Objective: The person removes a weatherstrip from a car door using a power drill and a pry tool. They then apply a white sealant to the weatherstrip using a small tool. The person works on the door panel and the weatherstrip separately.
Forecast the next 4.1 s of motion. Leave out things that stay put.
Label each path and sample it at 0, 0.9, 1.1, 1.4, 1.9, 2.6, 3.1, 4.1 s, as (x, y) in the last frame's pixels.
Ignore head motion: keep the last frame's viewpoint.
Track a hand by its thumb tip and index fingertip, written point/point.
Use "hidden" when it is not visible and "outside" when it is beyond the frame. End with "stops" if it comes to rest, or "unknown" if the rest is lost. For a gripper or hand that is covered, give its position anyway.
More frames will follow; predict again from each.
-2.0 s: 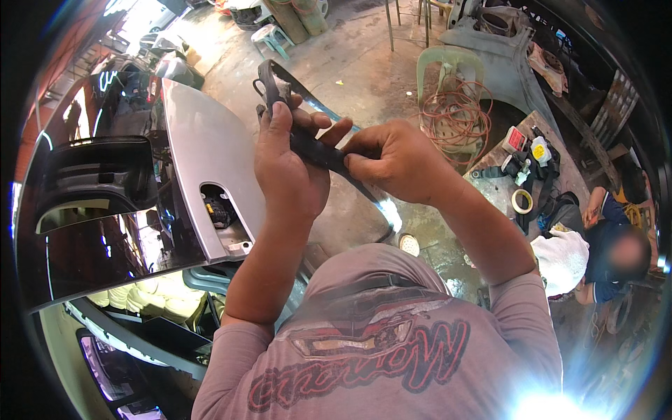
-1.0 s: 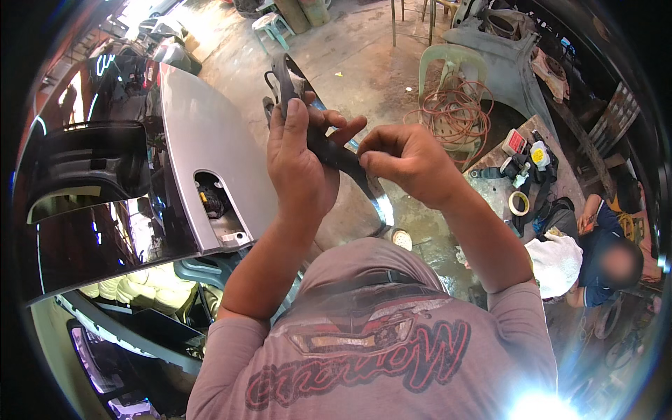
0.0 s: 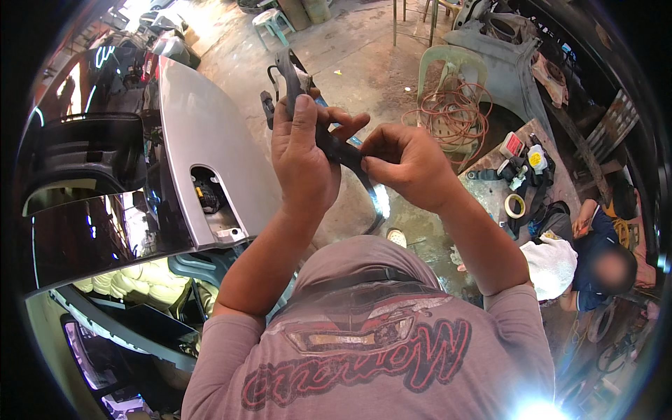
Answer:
long black rubber weatherstrip: (344, 154) (348, 158) (347, 155) (350, 155) (345, 151) (325, 128) (330, 125) (335, 140)
left hand: (294, 99)/(316, 90) (300, 101)/(314, 94) (292, 97)/(313, 88) (300, 97)/(314, 91) (282, 92)/(306, 83) (251, 72)/(269, 71) (249, 71)/(275, 64) (283, 75)/(302, 60)
right hand: (369, 161)/(365, 158) (369, 165)/(372, 157) (372, 164)/(366, 161) (371, 156)/(366, 158) (377, 157)/(366, 144) (377, 173)/(387, 165) (360, 140)/(358, 115) (358, 160)/(359, 141)

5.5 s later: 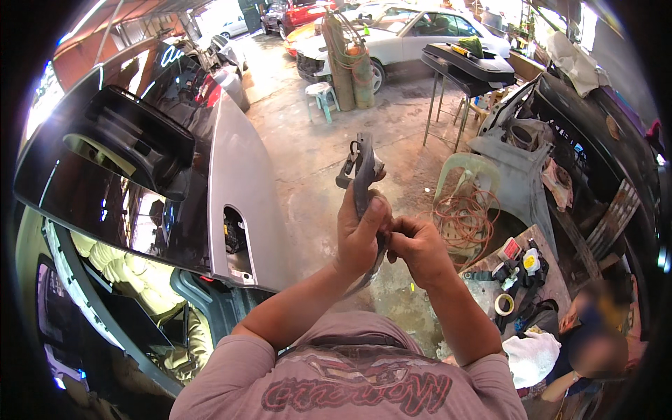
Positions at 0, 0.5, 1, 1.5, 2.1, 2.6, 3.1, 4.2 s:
long black rubber weatherstrip: (363, 195) (380, 234) (387, 236) (385, 227) (384, 224) (377, 212) (362, 210) (372, 209)
left hand: (374, 198)/(378, 170) (374, 191)/(380, 163) (380, 188)/(383, 159) (378, 179)/(378, 152) (373, 175)/(373, 149) (336, 149)/(348, 133) (319, 144)/(339, 129) (332, 139)/(353, 134)
right hand: (387, 237)/(382, 234) (388, 234)/(384, 231) (396, 234)/(389, 224) (392, 220)/(390, 219) (396, 223)/(392, 221) (426, 226)/(421, 224) (402, 237)/(410, 214) (386, 221)/(394, 216)

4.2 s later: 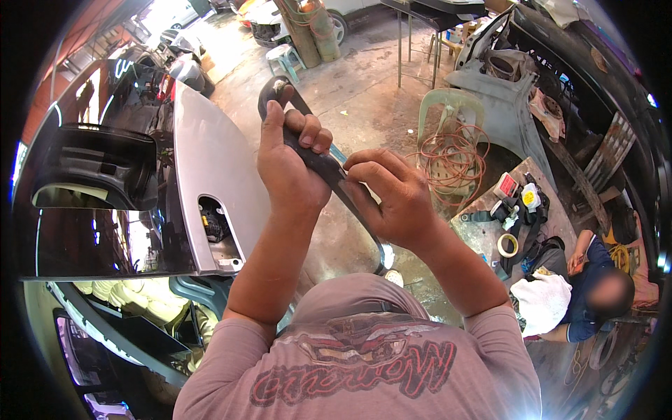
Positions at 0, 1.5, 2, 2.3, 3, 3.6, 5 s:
long black rubber weatherstrip: (330, 172) (310, 167) (366, 156) (388, 143) (326, 230) (329, 270) (327, 293)
left hand: (267, 104)/(293, 91) (228, 116)/(252, 131) (265, 89)/(275, 88) (327, 121)/(333, 116) (307, 282)/(303, 237) (323, 285)/(328, 266) (317, 299)/(322, 278)
right hand: (350, 183)/(357, 176) (373, 171)/(374, 181) (390, 200)/(373, 196) (395, 154)/(381, 159) (355, 157)/(351, 163) (358, 228)/(358, 213) (337, 291)/(333, 284)

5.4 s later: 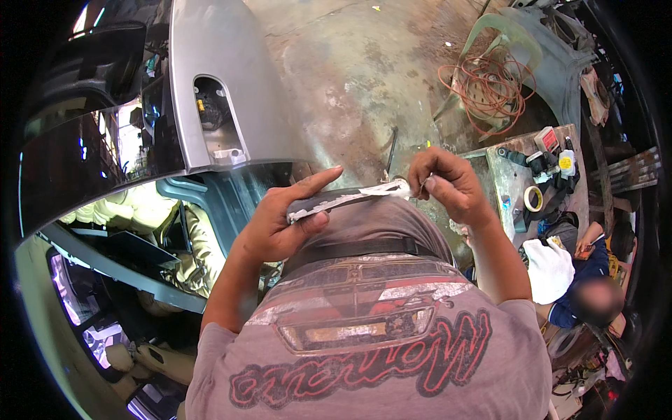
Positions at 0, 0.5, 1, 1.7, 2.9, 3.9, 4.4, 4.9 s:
long black rubber weatherstrip: (362, 193) (375, 191) (357, 194) (315, 202) (333, 205) (339, 208) (354, 196) (342, 196)
thin white strip of adhesive: (382, 190) (440, 173) (524, 144) (379, 38) stops
left hand: (331, 218)/(334, 169) (318, 219)/(325, 178) (280, 244)/(293, 212) (332, 213)/(339, 183) (344, 217)/(350, 188) (348, 221)/(353, 195) (344, 222)/(351, 185) (334, 220)/(343, 168)
right hand: (430, 185)/(422, 185) (494, 148)/(491, 148) (540, 172)/(539, 170) (344, 214)/(337, 201) (374, 187)/(368, 186) (357, 197)/(358, 185) (391, 156)/(391, 153) (373, 197)/(363, 187)

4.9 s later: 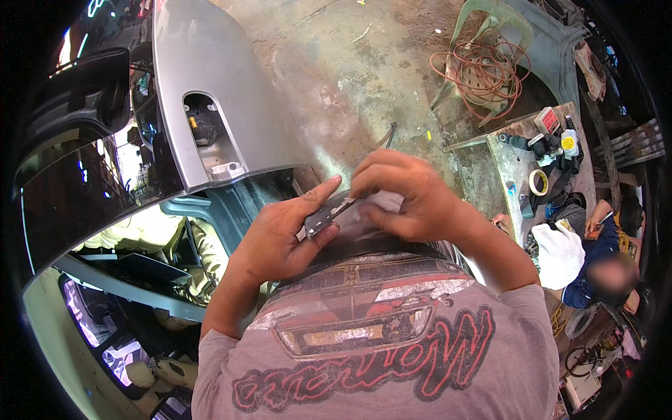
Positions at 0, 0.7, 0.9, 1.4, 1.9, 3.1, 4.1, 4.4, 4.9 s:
long black rubber weatherstrip: (338, 207) (320, 220) (321, 222) (322, 222) (323, 223) (319, 220) stops
left hand: (333, 230)/(337, 178) (331, 232)/(331, 181) (331, 234)/(331, 183) (332, 233)/(333, 186) (332, 234)/(336, 189) (327, 228)/(330, 189) (325, 231)/(327, 190) (323, 232)/(327, 188) (318, 230)/(320, 185)
right hand: (370, 204)/(358, 196) (341, 219)/(339, 213) (343, 221)/(340, 216) (344, 219)/(343, 217) (345, 221)/(345, 219) (337, 223)/(341, 209) (337, 225)/(339, 215) (335, 225)/(339, 215) (336, 220)/(337, 211)

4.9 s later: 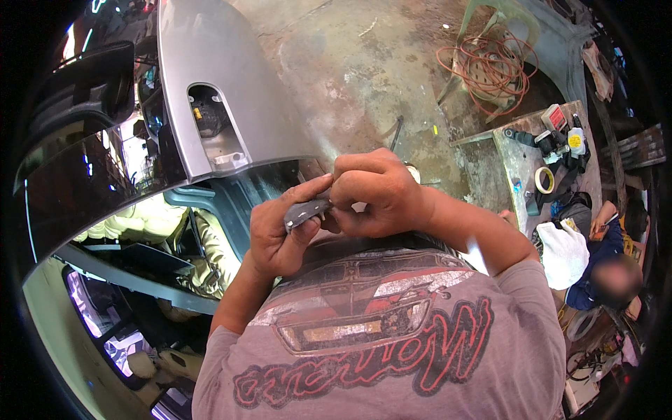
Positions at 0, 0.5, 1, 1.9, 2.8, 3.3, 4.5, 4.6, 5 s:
long black rubber weatherstrip: (314, 208) (295, 191) (295, 191) (294, 198) (305, 206) (308, 209) (294, 225) (294, 225) (308, 228)
left hand: (318, 218)/(321, 173) (290, 198)/(290, 172) (269, 186)/(290, 175) (271, 197)/(289, 182) (309, 216)/(295, 194) (318, 219)/(305, 200) (310, 224)/(307, 211) (311, 224)/(306, 211) (316, 231)/(311, 215)
right hand: (336, 209)/(337, 199) (319, 198)/(308, 185) (324, 197)/(316, 193) (325, 199)/(319, 196) (323, 203)/(309, 194) (326, 211)/(317, 200) (327, 219)/(313, 211) (328, 221)/(316, 213) (334, 223)/(320, 212)

